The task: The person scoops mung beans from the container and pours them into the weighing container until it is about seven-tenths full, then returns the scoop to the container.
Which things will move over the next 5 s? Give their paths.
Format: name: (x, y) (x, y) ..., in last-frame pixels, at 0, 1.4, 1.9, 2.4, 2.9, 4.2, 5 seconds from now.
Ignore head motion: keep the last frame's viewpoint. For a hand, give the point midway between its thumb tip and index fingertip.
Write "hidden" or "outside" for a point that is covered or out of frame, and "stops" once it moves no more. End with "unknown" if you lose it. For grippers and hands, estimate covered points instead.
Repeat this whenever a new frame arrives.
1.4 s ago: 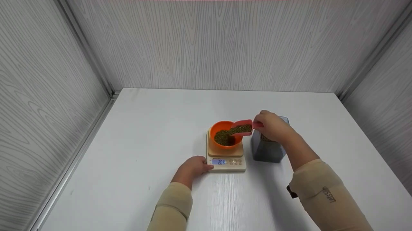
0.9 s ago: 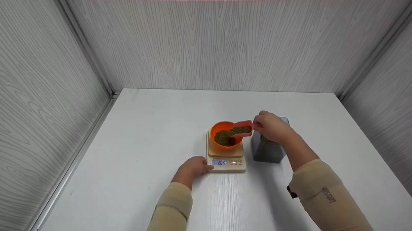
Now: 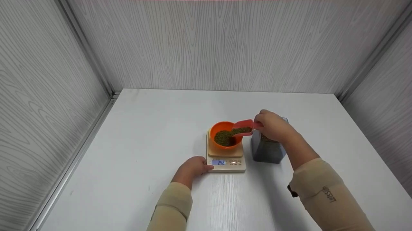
red plastic scoop: (245, 128) (245, 127) (245, 128) (244, 126) (259, 117) (279, 137) (277, 146)
right hand: (252, 124) (252, 123) (252, 124) (252, 122) (269, 115) (286, 130) (279, 137)

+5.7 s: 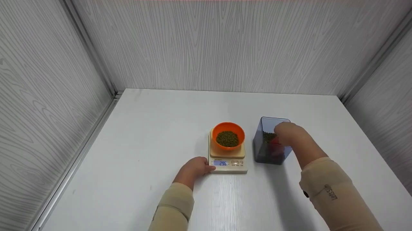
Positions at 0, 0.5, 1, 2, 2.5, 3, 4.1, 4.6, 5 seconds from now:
red plastic scoop: (276, 147) (274, 145) (271, 142) (270, 140) (271, 137) (274, 136) (279, 135) stops
right hand: (278, 136) (276, 136) (271, 138) (271, 138) (275, 133) (281, 132) (290, 133) stops

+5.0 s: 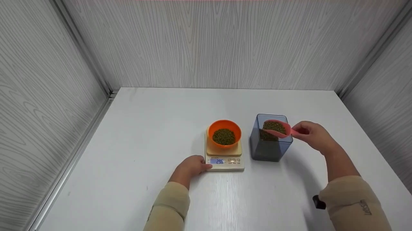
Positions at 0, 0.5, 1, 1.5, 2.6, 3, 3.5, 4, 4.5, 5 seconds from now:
red plastic scoop: (277, 129) (278, 128) (270, 120) (252, 125) (243, 128) (242, 128) (239, 127) stops
right hand: (288, 130) (288, 129) (280, 122) (263, 124) (252, 126) (251, 124) (249, 123) stops

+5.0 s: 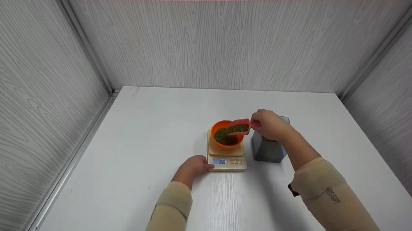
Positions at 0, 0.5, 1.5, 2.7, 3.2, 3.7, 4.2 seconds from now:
red plastic scoop: (241, 127) (244, 128) (249, 127) (281, 122) (280, 133) (274, 140) (275, 143)
right hand: (249, 124) (252, 125) (257, 122) (293, 119) (289, 127) (277, 133) (277, 136)

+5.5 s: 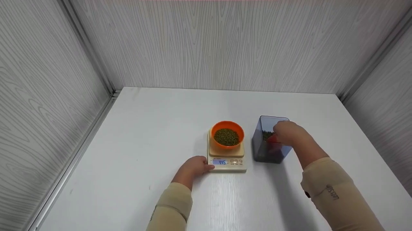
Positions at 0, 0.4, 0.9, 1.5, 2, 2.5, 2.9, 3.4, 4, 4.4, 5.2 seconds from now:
red plastic scoop: (274, 143) (270, 141) (268, 142) (267, 141) (268, 137) (271, 136) (273, 135) (275, 135) (277, 134) stops
right hand: (276, 134) (271, 136) (270, 137) (270, 137) (273, 134) (279, 132) (283, 132) (287, 134) (289, 132) stops

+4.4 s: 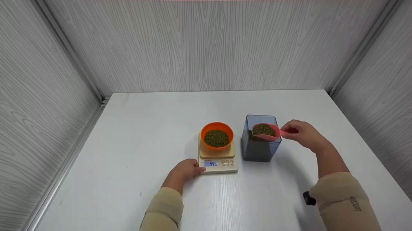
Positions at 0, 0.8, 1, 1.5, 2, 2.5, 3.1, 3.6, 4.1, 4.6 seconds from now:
red plastic scoop: (267, 132) (268, 131) (268, 127) (257, 123) (241, 125) (240, 127) (240, 125) (239, 125) (233, 126) (228, 126)
right hand: (278, 131) (278, 130) (278, 126) (268, 121) (251, 122) (249, 122) (250, 121) (248, 121) (242, 122) (237, 121)

